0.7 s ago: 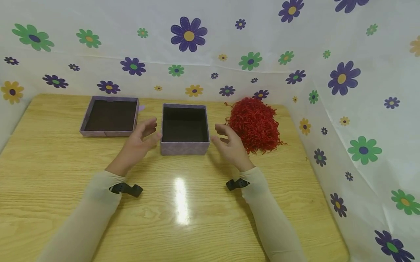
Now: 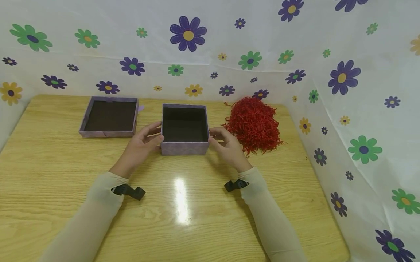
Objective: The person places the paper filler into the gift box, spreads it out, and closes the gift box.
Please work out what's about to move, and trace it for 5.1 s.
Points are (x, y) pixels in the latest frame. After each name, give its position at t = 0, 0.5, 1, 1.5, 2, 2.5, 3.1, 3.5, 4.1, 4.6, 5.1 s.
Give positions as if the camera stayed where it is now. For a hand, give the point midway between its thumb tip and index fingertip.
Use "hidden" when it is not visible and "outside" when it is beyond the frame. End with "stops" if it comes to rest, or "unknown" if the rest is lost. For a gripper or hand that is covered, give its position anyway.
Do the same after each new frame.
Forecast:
red shredded paper filler: (254, 124) (254, 124) (254, 124) (254, 124) (254, 124) (245, 122) (246, 123) (247, 123) (247, 122) (245, 125) (245, 127)
right hand: (210, 134) (210, 136) (212, 136) (228, 125) (254, 117) (252, 121) (255, 124) (257, 121) (258, 116) (251, 123) (245, 130)

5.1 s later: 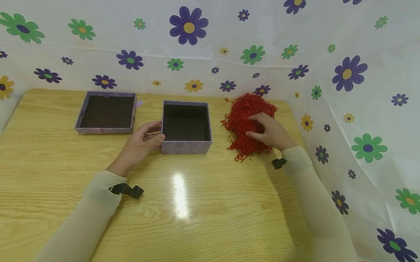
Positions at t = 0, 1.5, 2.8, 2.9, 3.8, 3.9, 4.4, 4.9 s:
red shredded paper filler: (248, 124) (252, 120) (256, 111) (256, 111) (266, 106) (267, 105) (283, 92) (290, 88)
right hand: (246, 128) (261, 112) (269, 93) (271, 92) (287, 87) (288, 86) (295, 81) (301, 75)

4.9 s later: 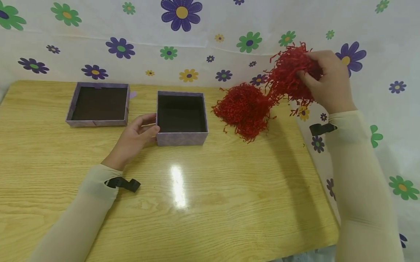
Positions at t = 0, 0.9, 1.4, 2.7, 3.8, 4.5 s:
red shredded paper filler: (288, 77) (300, 72) (280, 75) (271, 62) (241, 51) (231, 36)
right hand: (299, 64) (313, 58) (293, 61) (285, 44) (252, 31) (242, 4)

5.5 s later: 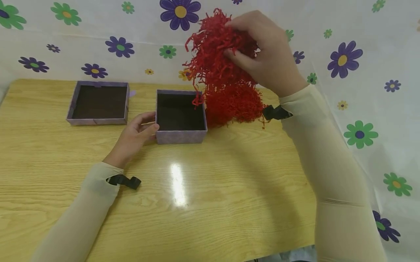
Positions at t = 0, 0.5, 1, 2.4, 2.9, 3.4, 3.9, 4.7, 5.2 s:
red shredded paper filler: (218, 58) (194, 90) (174, 114) (174, 118) (168, 118) (180, 117) (217, 113) (229, 109) (233, 110)
right hand: (225, 42) (194, 77) (174, 112) (181, 120) (171, 123) (204, 100) (214, 116) (227, 119) (231, 117)

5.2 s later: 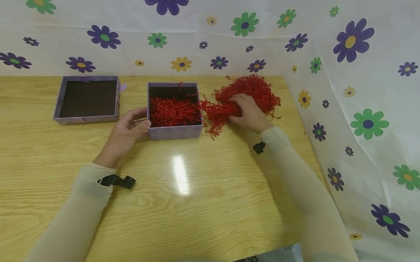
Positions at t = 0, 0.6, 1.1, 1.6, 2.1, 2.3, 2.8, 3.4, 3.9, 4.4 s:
red shredded paper filler: (231, 102) (233, 101) (231, 104) (228, 104) (225, 105) (224, 104) (225, 103) (222, 103) (225, 101) (227, 93)
right hand: (229, 110) (243, 93) (234, 101) (229, 106) (231, 104) (230, 106) (231, 103) (231, 102) (237, 98) (240, 91)

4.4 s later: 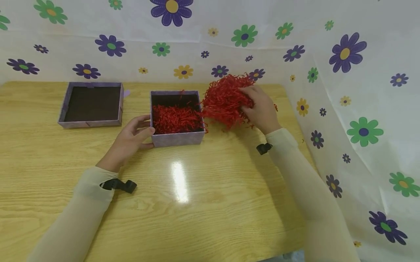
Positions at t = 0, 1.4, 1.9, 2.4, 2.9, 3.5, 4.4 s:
red shredded paper filler: (227, 100) (170, 107) (168, 112) (164, 112) (170, 110) stops
right hand: (240, 98) (174, 114) (171, 118) (171, 112) (160, 118) (164, 119) (169, 114)

